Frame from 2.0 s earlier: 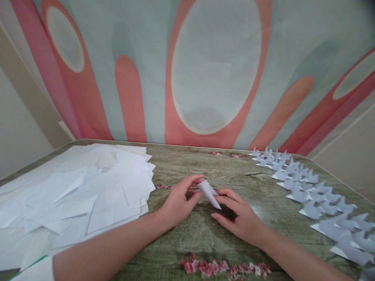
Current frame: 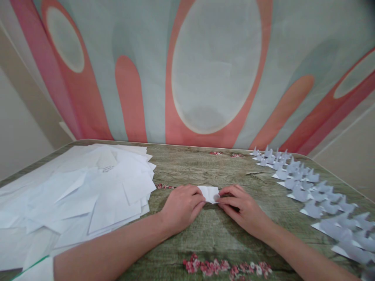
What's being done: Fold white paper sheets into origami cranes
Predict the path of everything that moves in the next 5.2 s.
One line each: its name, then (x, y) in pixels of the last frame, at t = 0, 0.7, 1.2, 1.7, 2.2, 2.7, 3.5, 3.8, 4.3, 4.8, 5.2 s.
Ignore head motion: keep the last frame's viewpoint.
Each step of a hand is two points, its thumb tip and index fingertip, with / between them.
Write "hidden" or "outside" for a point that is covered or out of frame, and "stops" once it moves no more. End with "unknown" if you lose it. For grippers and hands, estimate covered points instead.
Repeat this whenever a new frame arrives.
left hand: (204, 204)/(206, 204) (202, 192)/(204, 196) (202, 192)/(208, 184) (220, 228)/(215, 198) (204, 216)/(213, 200) (201, 201)/(205, 191) (204, 204)/(208, 199) (204, 205)/(205, 202) (203, 203)/(204, 202) (202, 204)/(204, 201) (200, 205)/(203, 202)
right hand: (223, 205)/(216, 204) (220, 191)/(221, 194) (218, 192)/(215, 188) (219, 193)/(215, 189) (216, 197)/(213, 192) (214, 201)/(214, 196) (214, 203)/(212, 197) (215, 202)/(210, 197) (216, 200)/(210, 194) (219, 196)/(213, 191) (216, 196)/(211, 193)

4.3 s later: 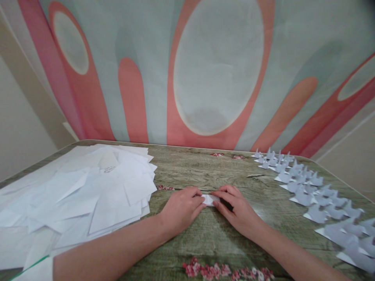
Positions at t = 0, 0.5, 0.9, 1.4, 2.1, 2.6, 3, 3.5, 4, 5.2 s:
left hand: (204, 206)/(205, 204) (203, 207)/(205, 204) (201, 207)/(203, 204) (204, 211)/(209, 206) (203, 211)/(207, 207) (203, 210)/(207, 207) (202, 210)/(208, 205) (203, 209)/(209, 205) (203, 210)/(208, 206) (204, 215)/(206, 200)
right hand: (217, 203)/(211, 196) (220, 199)/(214, 194) (218, 198)/(212, 195) (217, 199)/(211, 199) (215, 208)/(210, 203) (217, 210)/(211, 206) (220, 209)/(213, 204) (220, 210)/(213, 205) (218, 208)/(213, 206) (215, 207)/(210, 200)

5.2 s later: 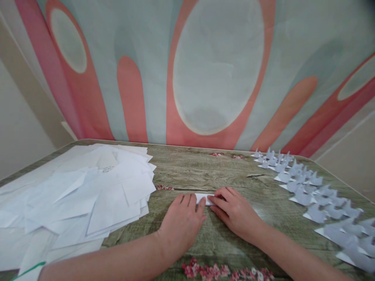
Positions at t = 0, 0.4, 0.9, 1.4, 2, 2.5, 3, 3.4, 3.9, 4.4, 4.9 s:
left hand: (204, 216)/(205, 200) (204, 216)/(203, 202) (204, 215)/(205, 201) (200, 212)/(205, 201) (201, 212)/(204, 203) (200, 211)/(205, 202) (200, 211)/(205, 200) (202, 220)/(210, 204) (196, 216)/(197, 207) (191, 213)/(192, 210) (194, 221)/(192, 221)
right hand: (214, 207)/(209, 200) (213, 208)/(207, 200) (213, 208)/(208, 200) (214, 208)/(208, 204) (217, 213)/(209, 205) (228, 215)/(219, 212) (220, 211)/(212, 206) (219, 211)/(212, 207) (219, 211)/(213, 207) (226, 212)/(218, 209) (212, 205)/(209, 195)

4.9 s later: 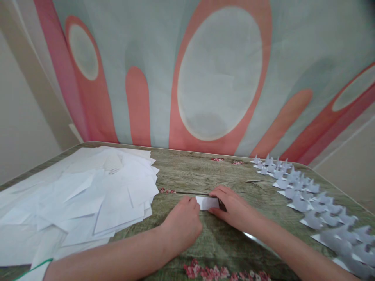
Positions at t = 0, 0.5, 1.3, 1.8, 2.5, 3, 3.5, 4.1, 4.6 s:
folded white origami paper: (207, 203) (215, 210) (203, 197) (202, 197) (203, 198) (206, 199) stops
left hand: (195, 223)/(193, 223) (198, 205)/(203, 201) (202, 200)/(206, 190) (201, 195)/(206, 189) (202, 198)/(208, 189) (206, 200)/(207, 189) stops
right hand: (213, 209)/(210, 199) (211, 206)/(214, 203) (210, 195)/(209, 196) (209, 197)/(209, 188) (210, 199)/(211, 189) (210, 196)/(212, 193) (213, 196)/(211, 194) stops

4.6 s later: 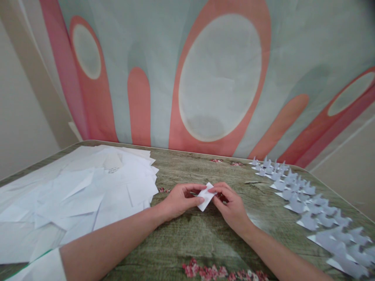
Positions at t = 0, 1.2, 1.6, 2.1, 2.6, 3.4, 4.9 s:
folded white origami paper: (206, 197) (206, 199) (206, 200) (207, 201) (207, 203) (208, 201) (205, 204)
left hand: (206, 201)/(208, 189) (206, 201)/(208, 191) (207, 204)/(209, 191) (206, 207)/(210, 191) (207, 205)/(210, 194) (205, 199)/(205, 198) (206, 198)/(202, 196)

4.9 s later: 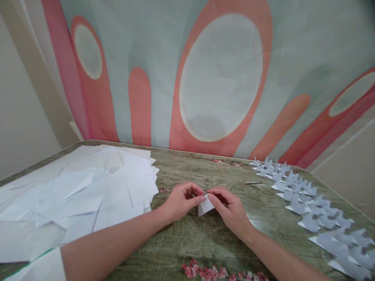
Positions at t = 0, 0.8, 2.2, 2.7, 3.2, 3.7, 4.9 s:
folded white origami paper: (206, 205) (209, 191) (204, 200) stops
left hand: (206, 198)/(202, 196) (204, 197)/(207, 189) (203, 197)/(203, 199) (203, 199)/(205, 200) (204, 199)/(204, 201) (203, 198)/(199, 194) (204, 198)/(203, 202)
right hand: (211, 197)/(208, 197) (215, 192)/(213, 190) (210, 202)/(202, 198) (210, 202)/(203, 200) (210, 200)/(205, 201) (206, 201)/(205, 206) (203, 207)/(208, 213)

